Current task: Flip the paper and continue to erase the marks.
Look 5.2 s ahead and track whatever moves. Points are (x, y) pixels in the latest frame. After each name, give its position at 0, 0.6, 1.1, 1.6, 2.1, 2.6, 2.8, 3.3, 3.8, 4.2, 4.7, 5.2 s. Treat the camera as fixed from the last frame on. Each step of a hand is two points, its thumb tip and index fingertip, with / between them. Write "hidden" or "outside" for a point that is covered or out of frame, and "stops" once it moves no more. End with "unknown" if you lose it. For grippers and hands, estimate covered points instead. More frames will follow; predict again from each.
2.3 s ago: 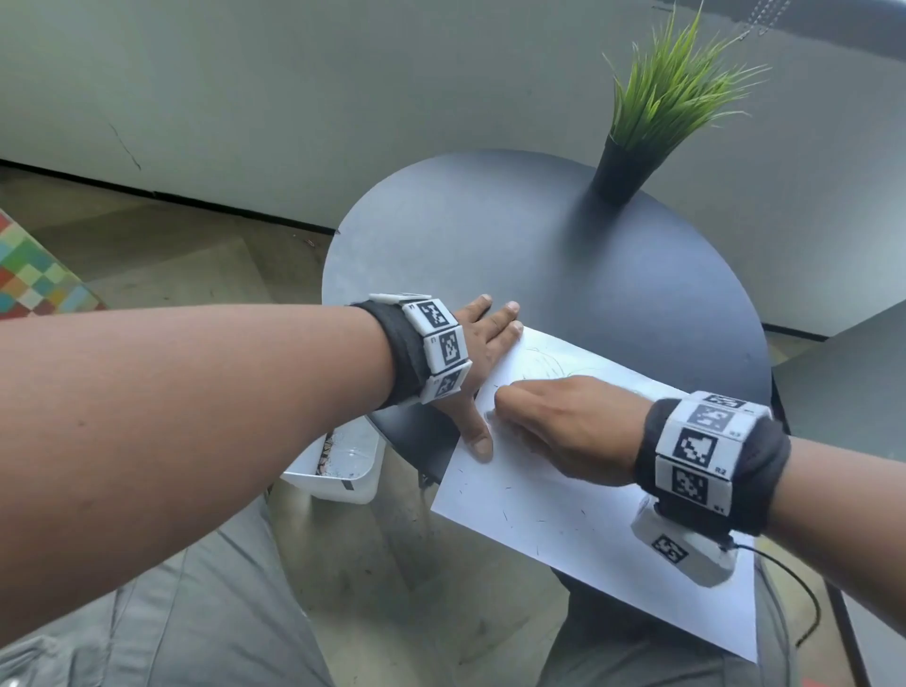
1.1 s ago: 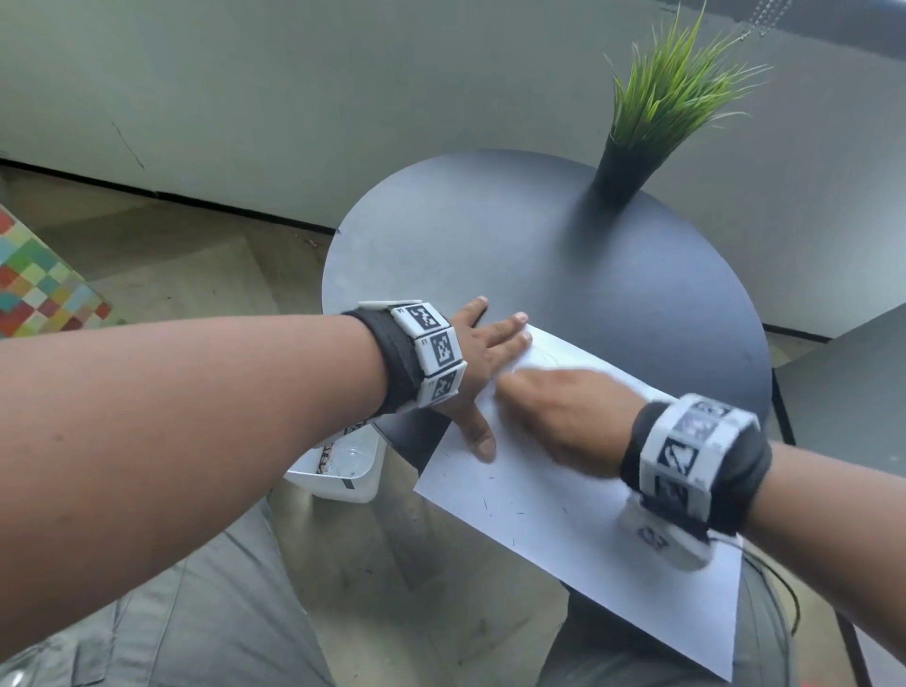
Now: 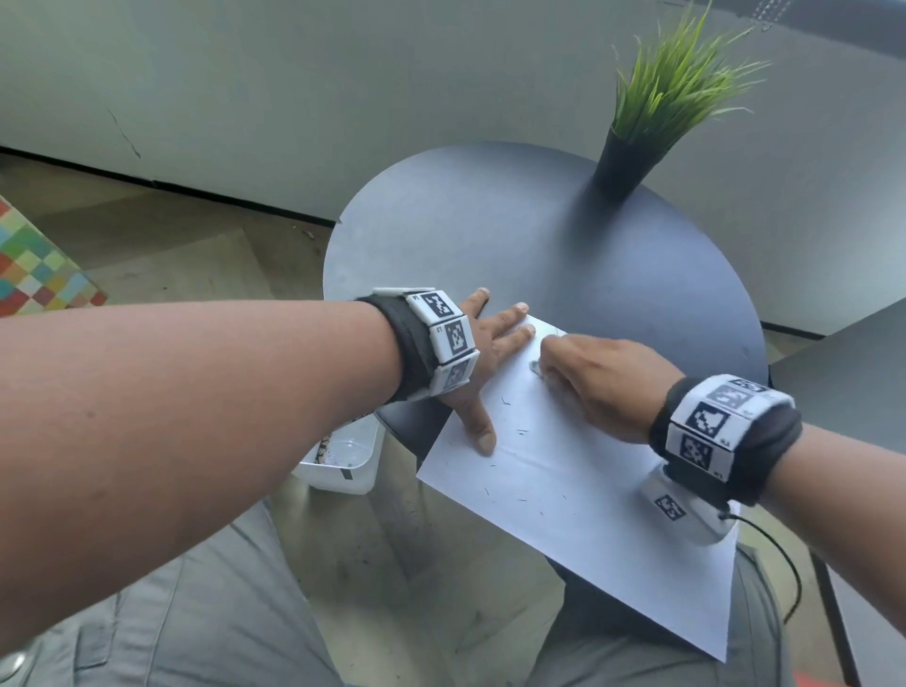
white paper sheet: (587, 479) (592, 477) (571, 490) (578, 475) (581, 478) (585, 467) (576, 433) (578, 397) stops
small white eraser: (537, 368) (549, 382) (550, 375) (552, 368) (540, 396) (588, 344) (590, 393) (558, 368) (551, 367) (513, 362) (514, 367) (515, 372)
left hand: (492, 450)/(528, 321) (494, 453)/(532, 325) (527, 452)/(526, 327) (529, 451)/(524, 324) (533, 452)/(525, 324) (535, 448)/(524, 319) (547, 437)/(500, 318) (524, 518)/(493, 456) (487, 440)/(482, 363) (497, 468)/(503, 340) (486, 476)/(501, 339) (489, 476)/(502, 338)
right hand: (546, 381)/(555, 382) (552, 395)/(565, 398) (536, 433)/(538, 427) (559, 380)/(577, 381) (550, 409)/(567, 407) (584, 342)/(596, 348) (583, 385)/(592, 391) (560, 364)/(566, 364) (552, 363)/(560, 364) (519, 356)/(526, 353) (527, 389)/(511, 376) (533, 383)/(525, 373)

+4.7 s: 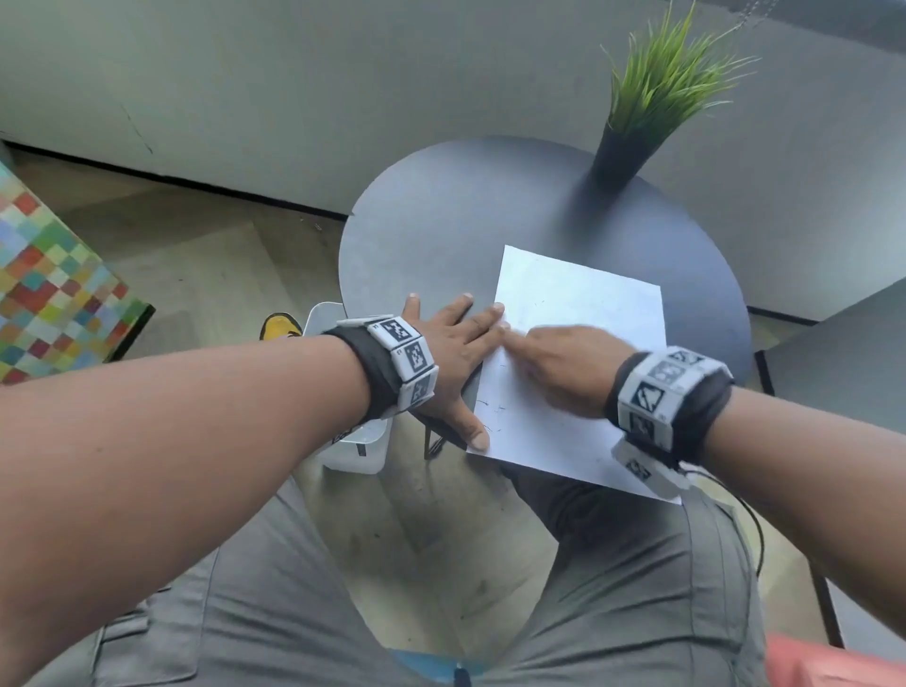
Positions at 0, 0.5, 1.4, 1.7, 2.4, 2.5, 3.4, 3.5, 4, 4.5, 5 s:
small white eraser: (517, 346) (516, 350) hidden hidden hidden hidden (550, 376) (547, 371) (534, 352) (543, 360) (552, 368)
left hand: (490, 442)/(504, 321) (493, 443)/(505, 320) (493, 446)/(519, 329) stops
right hand: (528, 365)/(513, 354) (533, 360)/(526, 351) (528, 392)/(521, 379) (521, 399)/(525, 393) (539, 386)/(537, 376) (518, 436)/(513, 426) (550, 378)/(570, 381) (518, 420)/(535, 419) (536, 353)/(549, 351) (516, 396)/(511, 375) (547, 379)/(560, 377)

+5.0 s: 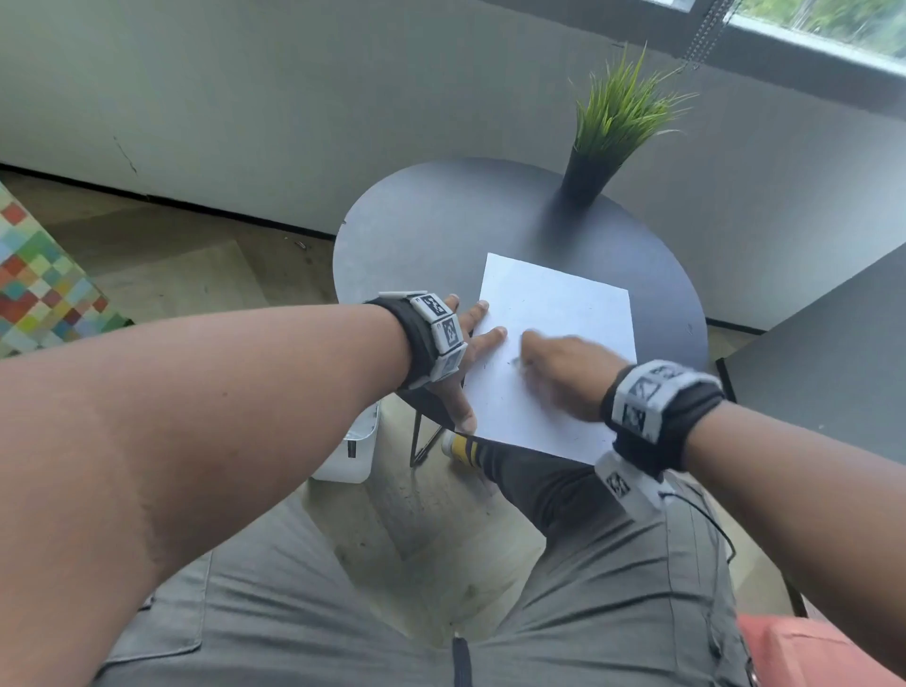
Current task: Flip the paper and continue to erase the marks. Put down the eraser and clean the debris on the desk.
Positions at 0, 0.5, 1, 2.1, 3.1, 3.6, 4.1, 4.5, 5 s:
white paper sheet: (552, 354) (550, 357) (547, 365) (546, 362) (475, 350) (567, 175) (541, 205) (543, 189) (521, 225)
small white eraser: (533, 354) (541, 361) hidden (533, 388) (598, 365) (627, 354) stops
left hand: (475, 431)/(503, 324) (504, 417)/(494, 322) (489, 432)/(500, 323) (479, 419)/(498, 311) (393, 315)/(405, 314) (442, 191)/(465, 181) (441, 276)/(445, 288) (432, 226)/(422, 205) (482, 309)/(482, 279)
right hand: (529, 365)/(540, 363) (541, 362)/(553, 362) (525, 385)/(532, 376) (537, 393)/(551, 395) (555, 353)/(576, 317) (650, 212)/(647, 220) (608, 261)/(606, 273) (609, 255)/(607, 261) (590, 325)/(589, 315)

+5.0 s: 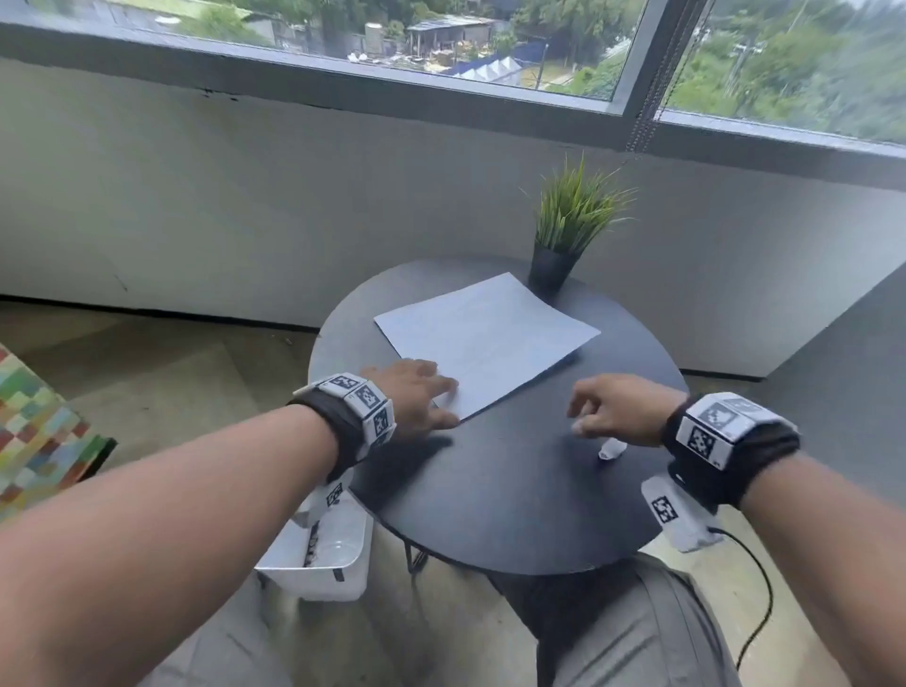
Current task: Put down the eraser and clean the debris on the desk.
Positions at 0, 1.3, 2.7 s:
white paper sheet: (484, 337) (460, 311) (460, 311)
left hand: (458, 416)/(457, 381) (431, 439)/(395, 387) (467, 532)/(467, 468)
right hand: (570, 423)/(568, 411) (468, 488)/(462, 437) (500, 521)/(526, 466)

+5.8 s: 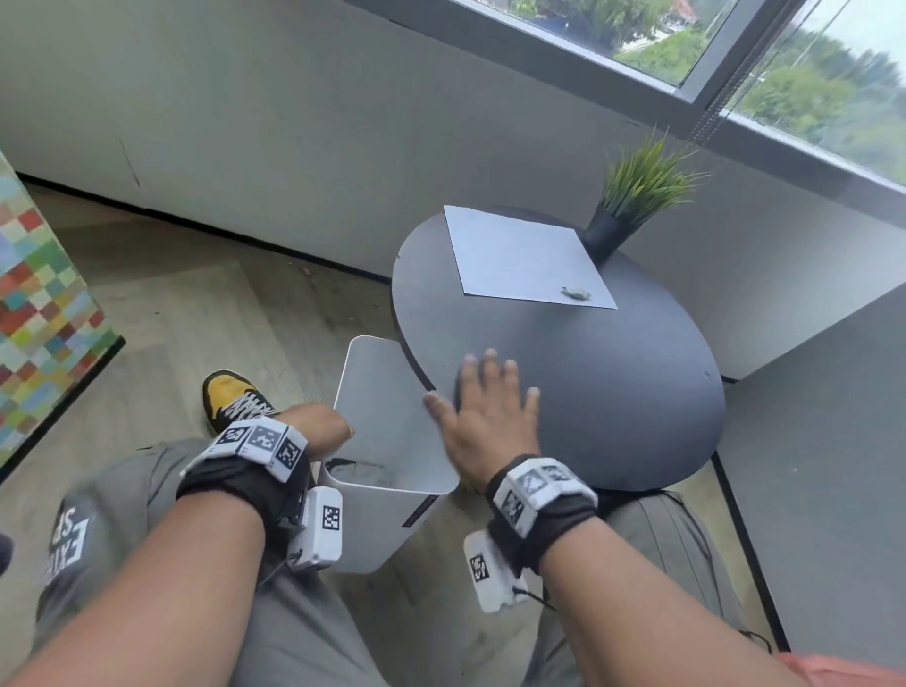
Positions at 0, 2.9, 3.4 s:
white plastic waste bin: (385, 450) (394, 455) (382, 476)
right hand: (432, 396)/(467, 360) (595, 393)/(609, 365) (418, 459)/(416, 406)

